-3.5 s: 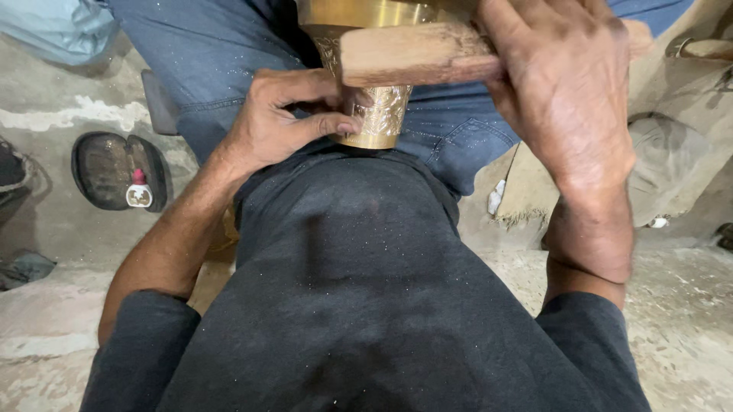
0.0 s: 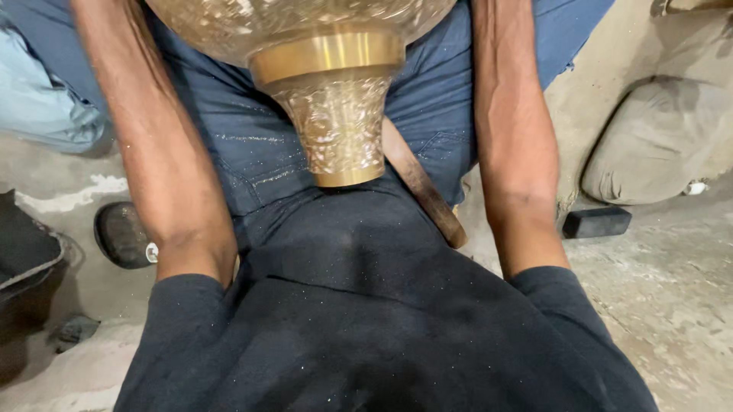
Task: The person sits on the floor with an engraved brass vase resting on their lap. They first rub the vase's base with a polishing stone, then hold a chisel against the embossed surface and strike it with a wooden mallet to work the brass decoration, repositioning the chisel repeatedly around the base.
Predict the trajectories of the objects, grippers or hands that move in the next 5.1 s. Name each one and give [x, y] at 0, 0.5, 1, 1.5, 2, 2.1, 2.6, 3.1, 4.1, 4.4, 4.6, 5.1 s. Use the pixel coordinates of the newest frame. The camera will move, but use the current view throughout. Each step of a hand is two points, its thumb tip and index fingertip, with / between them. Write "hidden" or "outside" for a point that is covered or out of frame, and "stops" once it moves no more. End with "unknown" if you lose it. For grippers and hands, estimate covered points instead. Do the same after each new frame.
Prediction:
wooden stick mallet: [423, 185] [423, 185] [423, 185] [436, 150] [453, 108] [458, 113] [485, 105] [486, 101] [498, 69] [481, 84] [495, 64] [484, 78]
small metal chisel: hidden hidden [156, 60] [379, 125] [378, 118] [383, 123] [383, 125] [377, 120] [374, 118] stops

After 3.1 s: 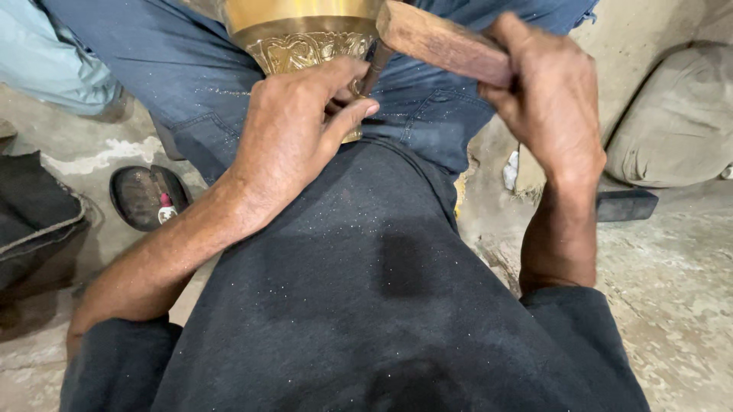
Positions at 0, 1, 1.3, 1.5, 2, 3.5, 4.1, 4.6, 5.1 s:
wooden stick mallet: [495, 64] [507, 26] [489, 45] [504, 21] [492, 38] [503, 7] [491, 16] [496, 2] hidden
small metal chisel: [371, 78] [368, 76] [367, 79] [368, 77] [364, 78] [356, 79] [354, 83] [354, 86] [346, 83]
left hand: [374, 109]/[364, 72] [371, 107]/[362, 80] [368, 108]/[358, 81] [370, 107]/[361, 70] [365, 108]/[355, 81] [359, 105]/[353, 70] [357, 110]/[351, 78] stops
right hand: [487, 81]/[502, 37] [475, 64]/[483, 27] [468, 61]/[489, 21] [471, 58]/[488, 11] [477, 57]/[488, 6] [469, 44]/outside [472, 52]/outside [475, 41]/outside unknown

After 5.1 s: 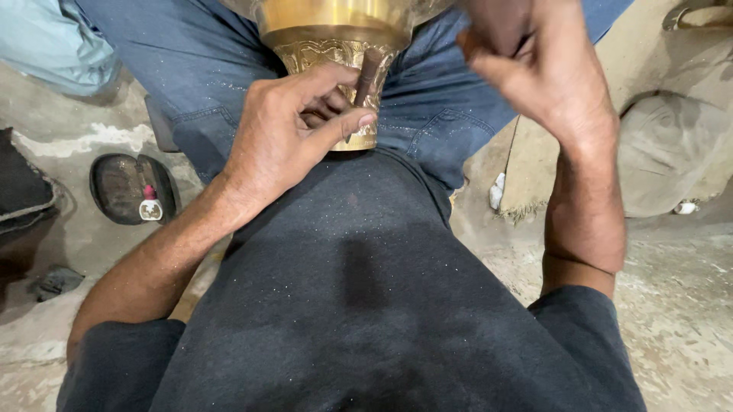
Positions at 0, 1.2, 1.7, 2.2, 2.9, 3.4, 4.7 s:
wooden stick mallet: hidden [491, 39] [496, 25] [503, 7] [493, 14] [488, 24] [485, 2]
small metal chisel: [362, 92] [355, 93] [353, 93] [348, 91] [343, 89] [341, 92] [329, 95]
left hand: [366, 120]/[362, 87] [360, 118]/[356, 83] [359, 118]/[353, 80] [353, 118]/[352, 87] [349, 116]/[349, 81] [345, 116]/[344, 86] [336, 115]/[339, 87]

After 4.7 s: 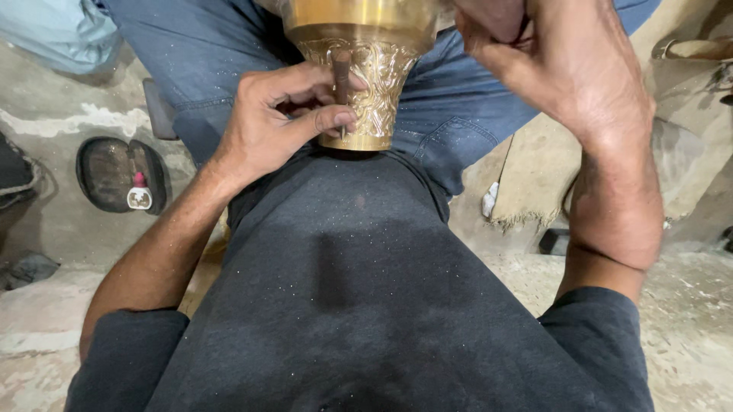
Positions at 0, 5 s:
wooden stick mallet: [504, 16] [441, 145]
small metal chisel: [342, 94] outside
left hand: [348, 115]/[353, 86] outside
right hand: [494, 53]/[485, 8] [454, 93]/[473, 77]

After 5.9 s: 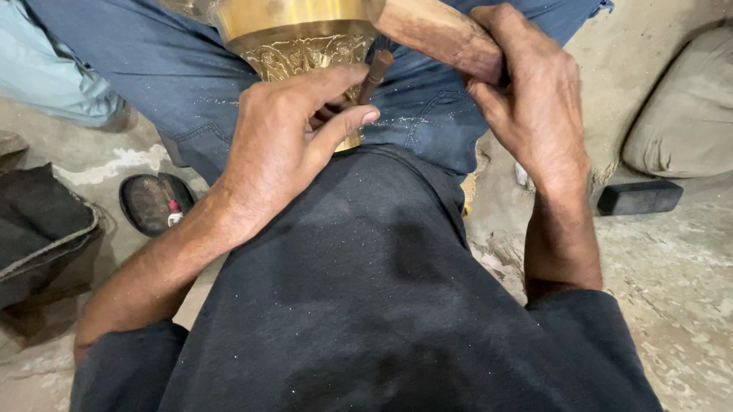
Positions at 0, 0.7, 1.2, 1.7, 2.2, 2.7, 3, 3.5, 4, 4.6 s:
wooden stick mallet: [483, 57] [521, 34] [498, 50] [508, 27] [520, 19] [496, 23] [488, 40] [494, 17] [499, 6] [490, 5]
small metal chisel: [369, 87] [367, 82] [366, 87] [364, 84] [360, 85] [357, 86] [356, 90] [352, 90] [348, 88] [347, 93]
left hand: [370, 120]/[368, 79] [372, 114]/[362, 76] [371, 116]/[363, 75] [367, 114]/[362, 75] [363, 114]/[354, 75] [360, 116]/[354, 76] [358, 116]/[353, 83] [357, 118]/[350, 81] [352, 119]/[345, 79] [352, 121]/[345, 85]
right hand: [475, 83]/[482, 26] [482, 78]/[499, 32] [488, 65]/[498, 18] [476, 50]/[505, 25] [489, 60]/[498, 14] [471, 49]/[491, 3] [471, 58]/[481, 16] [478, 49]/outside [467, 45]/[496, 6] [471, 36]/outside

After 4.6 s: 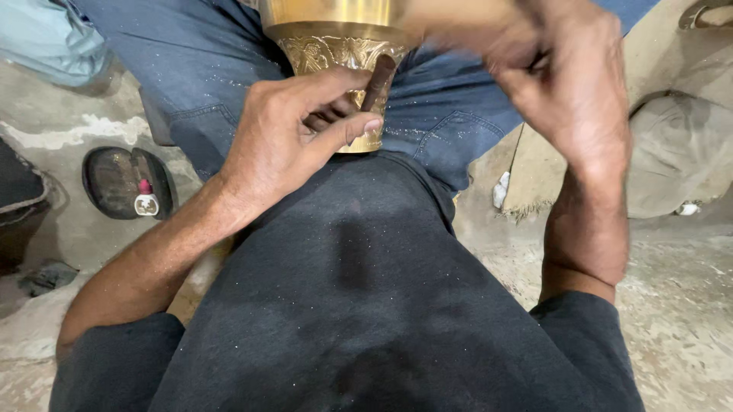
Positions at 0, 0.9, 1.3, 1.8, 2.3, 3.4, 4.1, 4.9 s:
wooden stick mallet: [521, 39] [519, 28] [515, 34] [540, 9] [519, 39] [514, 39] [517, 24] [520, 8]
right hand: [490, 63]/[515, 32] [492, 57]/[509, 13] [494, 49]/[519, 18] [496, 34]/outside [487, 60]/[517, 12] [502, 58]/outside [485, 49]/[504, 1] [500, 56]/[503, 7]

